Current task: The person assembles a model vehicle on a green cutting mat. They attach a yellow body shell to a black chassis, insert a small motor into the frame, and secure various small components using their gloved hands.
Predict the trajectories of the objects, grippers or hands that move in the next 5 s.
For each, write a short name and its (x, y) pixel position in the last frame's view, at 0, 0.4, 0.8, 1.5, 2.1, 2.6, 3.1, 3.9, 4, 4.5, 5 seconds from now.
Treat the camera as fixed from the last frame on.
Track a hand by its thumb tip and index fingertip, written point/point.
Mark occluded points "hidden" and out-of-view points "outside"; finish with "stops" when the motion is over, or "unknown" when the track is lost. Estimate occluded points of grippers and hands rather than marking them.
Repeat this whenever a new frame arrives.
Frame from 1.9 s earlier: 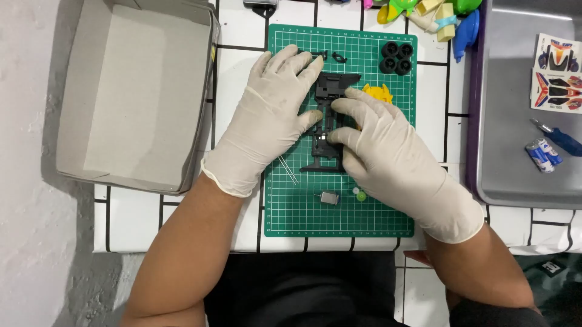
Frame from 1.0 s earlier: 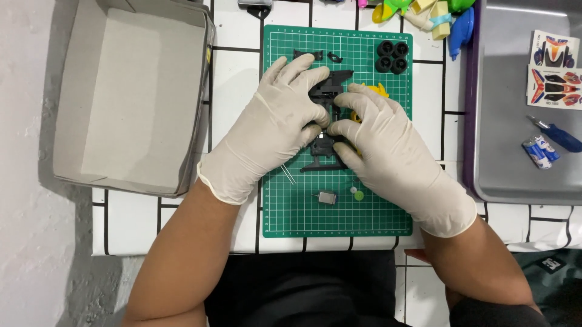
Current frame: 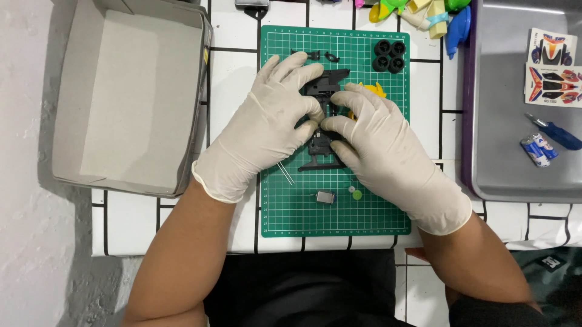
left hand: (309, 119)/(311, 130) (305, 102)/(318, 91) (307, 104)/(319, 89) (312, 94)/(320, 84) (334, 87)/(333, 88) (344, 102)/(347, 101) (310, 73)/(321, 78) (295, 72)/(307, 74) (294, 72)/(307, 74) (326, 80)/(332, 83) (369, 146)/(364, 146)
right hand: (335, 142)/(326, 122) (333, 140)/(324, 127) (335, 140)/(324, 125) (349, 116)/(347, 108) (389, 94)/(388, 114) (384, 95)/(394, 120) (379, 87)/(375, 99) (416, 79)/(404, 88) (418, 82)/(407, 91) (375, 193)/(373, 194) (356, 184)/(356, 187)

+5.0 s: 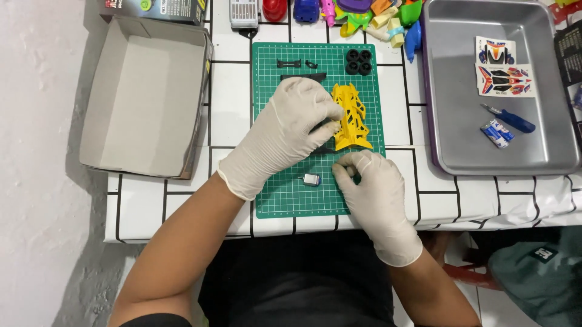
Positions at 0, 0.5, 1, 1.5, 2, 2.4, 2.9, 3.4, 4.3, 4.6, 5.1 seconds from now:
L-shaped metal contact strip: (350, 170) (339, 134) (325, 86) (324, 95) (318, 99) (321, 104) (320, 107) (318, 109) hidden hidden hidden
left hand: (339, 122)/(337, 125) (335, 128)/(337, 115) (327, 96)/(319, 74) (325, 93)/(323, 78) (317, 87)/(316, 78) (323, 99)/(322, 89) (318, 96)/(321, 92) (317, 97)/(319, 93) (304, 140)/(301, 77) (306, 146)/(301, 75) (306, 145)/(303, 76)
right hand: (337, 166)/(338, 170) (353, 149)/(351, 153) (329, 82)/(333, 89) (328, 92)/(331, 101) (323, 96)/(325, 87) (319, 101)/(326, 101) (322, 101)/(325, 103) (320, 103)/(324, 104) (322, 116)/(320, 118) (316, 113)/(325, 129) (313, 119)/(320, 132)

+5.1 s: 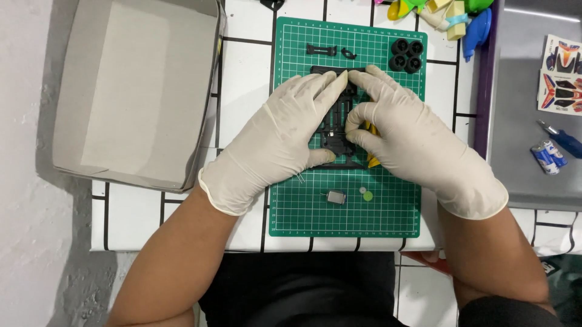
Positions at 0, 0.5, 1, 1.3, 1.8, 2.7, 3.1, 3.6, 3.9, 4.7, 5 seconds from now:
right hand: (352, 132)/(359, 148) (349, 131)/(354, 144) (345, 132)/(351, 139) (345, 133)/(349, 139) (338, 134)/(348, 140) (372, 114)/(359, 111) (365, 124)/(351, 127) (365, 125)/(351, 128) (365, 123)/(340, 123) (358, 129)/(338, 131) (361, 123)/(339, 124)

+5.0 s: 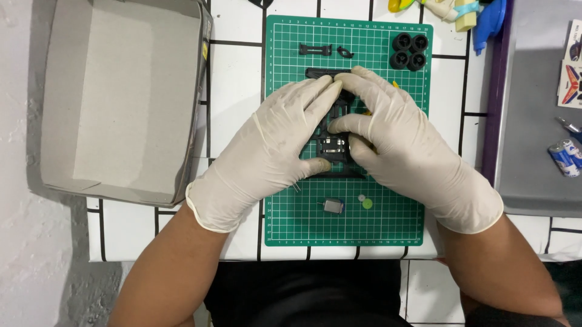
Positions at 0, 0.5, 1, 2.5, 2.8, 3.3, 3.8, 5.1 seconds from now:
left hand: (331, 171)/(341, 83) (335, 148)/(332, 70) (326, 125)/(331, 80) (326, 129)/(332, 78) (321, 96)/(308, 87) (279, 71)/(258, 108) (290, 79)/(298, 73) (316, 107)/(322, 106)
right hand: (356, 130)/(333, 131) (362, 108)/(350, 99) (362, 112)/(342, 100) (355, 115)/(351, 98) (391, 77)/(413, 88) (442, 63)/(443, 87) (418, 63)/(434, 85) (423, 62)/(427, 76)

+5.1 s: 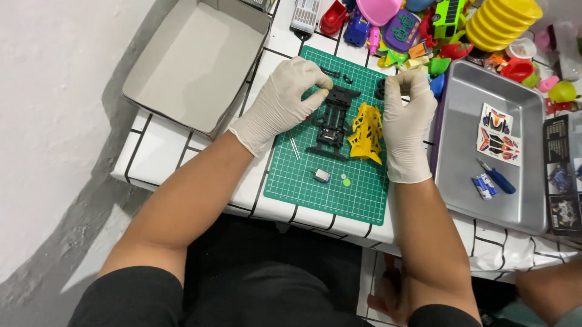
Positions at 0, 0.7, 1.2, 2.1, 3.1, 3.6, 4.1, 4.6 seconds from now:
small silver motor with blue end cap: (322, 175) (322, 175) (323, 176) (336, 170) (365, 169) (353, 172) (334, 167) (331, 165)
small white pinion gear: (343, 176) (343, 176) hidden hidden hidden hidden (329, 162) hidden
left hand: (326, 89)/(329, 91) (342, 106)/(345, 106) (322, 167)/(326, 157) (345, 174)/(348, 158) (340, 176)/(348, 170) (327, 167)/(332, 164) (330, 155)/(334, 150) (332, 162)/(332, 154)
right hand: (392, 79)/(394, 87) (398, 77)/(395, 85) (342, 182)/(338, 171) (342, 181)/(349, 160) (367, 171)/(376, 159) (357, 173)/(363, 160) (339, 170)/(342, 156) (333, 167)/(337, 154)

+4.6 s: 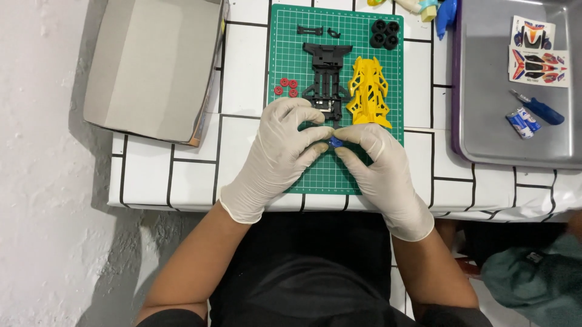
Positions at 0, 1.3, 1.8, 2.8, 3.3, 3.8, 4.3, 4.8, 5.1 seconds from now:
small silver motor with blue end cap: (335, 143) (332, 143) (328, 145) (330, 145) (330, 146) (332, 142) outside (328, 30) (329, 41)
small white pinion gear: hidden hidden hidden hidden hidden hidden outside (344, 38) (343, 44)
left hand: (332, 143)/(331, 133) (339, 148)/(334, 135) (337, 147)/(331, 135) (337, 149)/(332, 137) (337, 150)/(332, 140) (333, 145)/(335, 130) outside (330, 36)/(341, 23) (332, 45)/(343, 36)
right hand: (336, 147)/(337, 133) (337, 130)/(353, 163) (330, 137)/(347, 163) (337, 142)/(349, 161) (338, 143)/(348, 163) (350, 132)/(344, 149) (347, 20)/outside (340, 42)/(349, 22) (336, 45)/(346, 28)

